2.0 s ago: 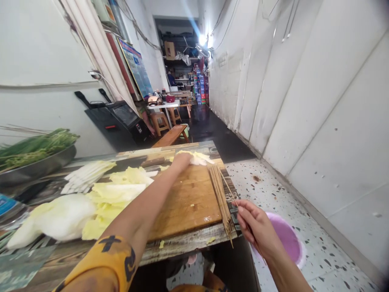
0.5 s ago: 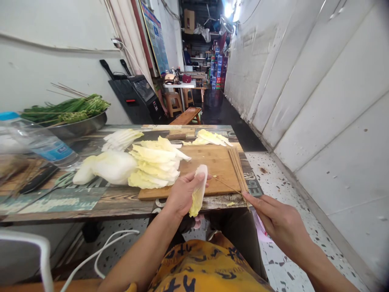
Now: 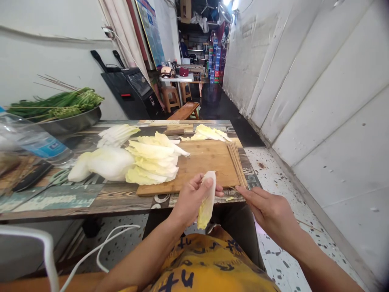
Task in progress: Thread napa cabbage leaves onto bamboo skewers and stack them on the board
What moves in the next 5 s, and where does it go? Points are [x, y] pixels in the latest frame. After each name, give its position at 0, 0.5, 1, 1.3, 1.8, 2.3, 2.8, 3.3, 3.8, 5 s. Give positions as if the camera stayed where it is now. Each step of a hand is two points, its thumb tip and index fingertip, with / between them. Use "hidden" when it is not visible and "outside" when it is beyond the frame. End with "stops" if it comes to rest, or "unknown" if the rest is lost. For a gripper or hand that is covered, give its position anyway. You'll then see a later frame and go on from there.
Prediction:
bamboo skewer: [255, 199] [256, 200] [242, 193] [229, 189] [229, 187] [259, 168] [263, 175] [260, 174] [245, 179] [244, 179]
napa cabbage leaf: [207, 200] [205, 197] [205, 198] [209, 199] [207, 188] [245, 177] [250, 180] [245, 180] [237, 189] [237, 191]
napa cabbage leaf: hidden hidden hidden hidden hidden hidden hidden [225, 129] [203, 173] [203, 174]
left hand: [216, 178]/[216, 184] [214, 183]/[217, 190] [216, 185]/[217, 192] [219, 188]/[220, 194] [217, 179]/[217, 188] [218, 141]/[220, 141] [214, 138]/[215, 140] [224, 130]/[226, 128] [212, 156]/[212, 159] [212, 160]/[212, 163]
right hand: [250, 198]/[236, 189] [252, 200]/[238, 191] [247, 199]/[233, 191] [238, 194]/[227, 191] [241, 192]/[232, 191] [266, 180]/[258, 180] [270, 184]/[263, 185] [265, 184]/[259, 187] [256, 190]/[248, 190] [256, 191]/[247, 190]

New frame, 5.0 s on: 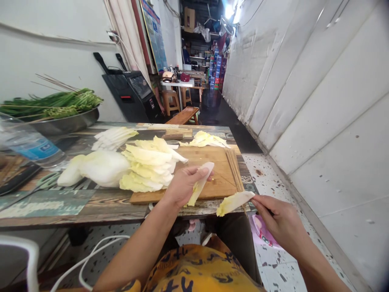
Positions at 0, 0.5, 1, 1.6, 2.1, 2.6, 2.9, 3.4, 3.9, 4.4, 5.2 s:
bamboo skewer: [243, 189] [247, 194] [251, 196] [266, 205] [256, 204] [253, 202] [254, 204] [257, 205] [256, 204] [231, 195] [208, 207]
napa cabbage leaf: [235, 202] [238, 209] [238, 203] [259, 207] [251, 211] [250, 211] [256, 214] [257, 222] [253, 221] [226, 212] [232, 200]
napa cabbage leaf: [201, 183] [203, 185] [213, 185] [183, 190] [203, 201] [202, 202] [203, 201] [207, 200] [209, 199] [220, 203] [221, 191]
left hand: [210, 169]/[211, 172] [213, 175]/[214, 180] [219, 186]/[220, 182] [193, 189]/[188, 190] [209, 183]/[209, 186] [212, 186]/[211, 187] [214, 189]/[213, 195] [217, 194]/[216, 198] [219, 195]/[218, 198] [230, 199]/[230, 198] [217, 194]/[228, 191]
right hand: [255, 203]/[245, 200] [257, 203]/[246, 200] [260, 205]/[248, 201] [282, 217]/[270, 208] [275, 221]/[261, 209] [277, 221]/[262, 209] [282, 223]/[266, 209] [283, 225]/[266, 218] [275, 219]/[259, 211] [246, 204]/[233, 202] [250, 220]/[237, 207]

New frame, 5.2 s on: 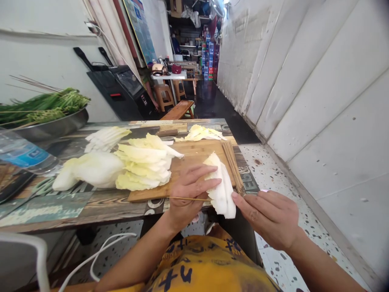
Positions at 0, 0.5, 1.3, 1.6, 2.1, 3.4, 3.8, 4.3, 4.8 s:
bamboo skewer: [204, 200] [228, 182] [246, 183] [247, 185] [245, 185] [249, 183] [250, 189] stops
napa cabbage leaf: [227, 191] [226, 195] [236, 199] [242, 203] [241, 201] [245, 198] [243, 204] [245, 205] [245, 207]
napa cabbage leaf: [215, 183] [216, 191] [200, 188] [197, 186] [197, 187] [202, 189] [197, 201] stops
left hand: [212, 187]/[221, 183] [221, 188]/[225, 187] [206, 173]/[208, 183] [205, 170]/[206, 178] [206, 171]/[207, 178] [211, 177]/[211, 182] [205, 175]/[210, 174] [208, 178]/[209, 177] [206, 173]/[207, 176]
right hand: [245, 208]/[232, 198] [246, 192]/[235, 191] [257, 193]/[248, 193] [265, 199]/[255, 200] [262, 197]/[253, 199] [264, 193]/[254, 189] [267, 203]/[260, 206] [268, 205]/[259, 207] [269, 206]/[258, 205]

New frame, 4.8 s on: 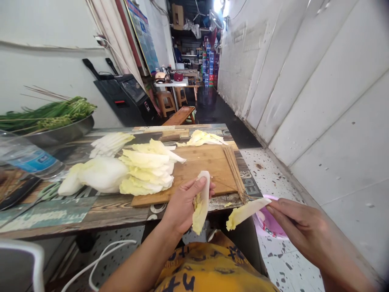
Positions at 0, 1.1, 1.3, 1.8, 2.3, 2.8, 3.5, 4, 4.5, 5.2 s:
bamboo skewer: [252, 195] [252, 195] [251, 195] [254, 195] [253, 195] [242, 195] [234, 177] [212, 186] [267, 156] [275, 178]
napa cabbage leaf: [247, 212] [249, 213] [249, 213] [251, 219] [249, 218] [238, 217] [229, 183] [222, 171] [257, 166] [264, 177]
napa cabbage leaf: [201, 203] [201, 204] [201, 201] [201, 197] [204, 193] [215, 192] [218, 183] [213, 168] [252, 160] [260, 170]
left hand: [209, 178]/[210, 181] [210, 180]/[211, 185] [210, 180]/[211, 185] [211, 185]/[211, 196] [212, 187]/[210, 199] [219, 191]/[218, 202] [213, 186]/[213, 178] [214, 182]/[217, 171] [209, 147]/[211, 143] [221, 141]/[221, 143]
right hand: [271, 211]/[261, 210] [271, 211]/[262, 212] [271, 212]/[262, 212] [273, 213]/[260, 208] [270, 211]/[255, 202] [258, 205]/[244, 202] [249, 188]/[238, 180] [232, 195]/[224, 186] [277, 178]/[274, 179] [282, 192]/[277, 193]

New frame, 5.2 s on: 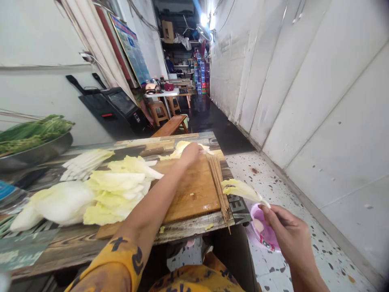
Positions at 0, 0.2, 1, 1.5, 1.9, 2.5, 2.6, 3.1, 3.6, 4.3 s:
bamboo skewer: [257, 193] [240, 198] [214, 210] [215, 210] [216, 212] [216, 213] [216, 212] [217, 212] [217, 213] [212, 210]
napa cabbage leaf: [244, 193] [227, 207] [209, 233] [211, 233] [211, 236] [210, 238] [211, 239] [211, 248] [211, 247] [203, 240]
napa cabbage leaf: [240, 185] [224, 195] [206, 209] [207, 211] [207, 213] [206, 213] [207, 215] [198, 240] [198, 236] [190, 235]
small napa cabbage leaf: hidden [196, 164] [164, 213] [165, 214] [165, 217] [164, 217] [164, 217] [165, 218] [171, 210] [181, 205]
left hand: [204, 152]/[205, 154] [201, 163]/[204, 167] [172, 195]/[179, 195] [173, 194]/[180, 194] [172, 196]/[180, 197] [173, 197]/[180, 198] [174, 198]/[180, 200] [176, 202]/[182, 203] [179, 203]/[185, 204] [184, 205]/[188, 214]
right hand: [263, 210]/[259, 210] [250, 215]/[243, 211] [232, 226]/[221, 218] [233, 227]/[223, 219] [234, 229]/[225, 223] [234, 231]/[223, 223] [234, 231]/[223, 223] [234, 231]/[222, 221] [233, 230]/[222, 222] [226, 226]/[214, 217]

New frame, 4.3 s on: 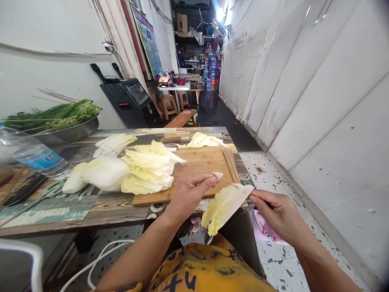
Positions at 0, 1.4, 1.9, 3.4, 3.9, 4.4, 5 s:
bamboo skewer: [237, 186] [269, 175] [253, 173] [232, 181] [233, 182] [233, 186] [242, 172]
napa cabbage leaf: [230, 208] [255, 180] [244, 186] [230, 206] [231, 207] [230, 210] [233, 188]
napa cabbage leaf: [219, 204] [253, 173] [241, 178] [223, 197] [224, 198] [223, 201] [228, 178]
small napa cabbage leaf: [214, 178] [249, 168] [236, 174] [222, 189] [222, 191] [220, 194] [224, 172]
small napa cabbage leaf: hidden hidden [213, 142] [199, 171] [202, 170] [208, 178] [222, 166]
left hand: [218, 178]/[219, 185] [206, 142]/[203, 143] [214, 142]/[215, 144] [205, 166]/[206, 165] [207, 170]/[207, 166] [212, 178]/[213, 175] [197, 163]/[197, 156]
right hand: [250, 197]/[238, 192] [275, 186]/[271, 186] [265, 187]/[258, 188] [252, 198]/[240, 194] [253, 199]/[241, 195] [252, 200]/[239, 196] [255, 188]/[246, 185]

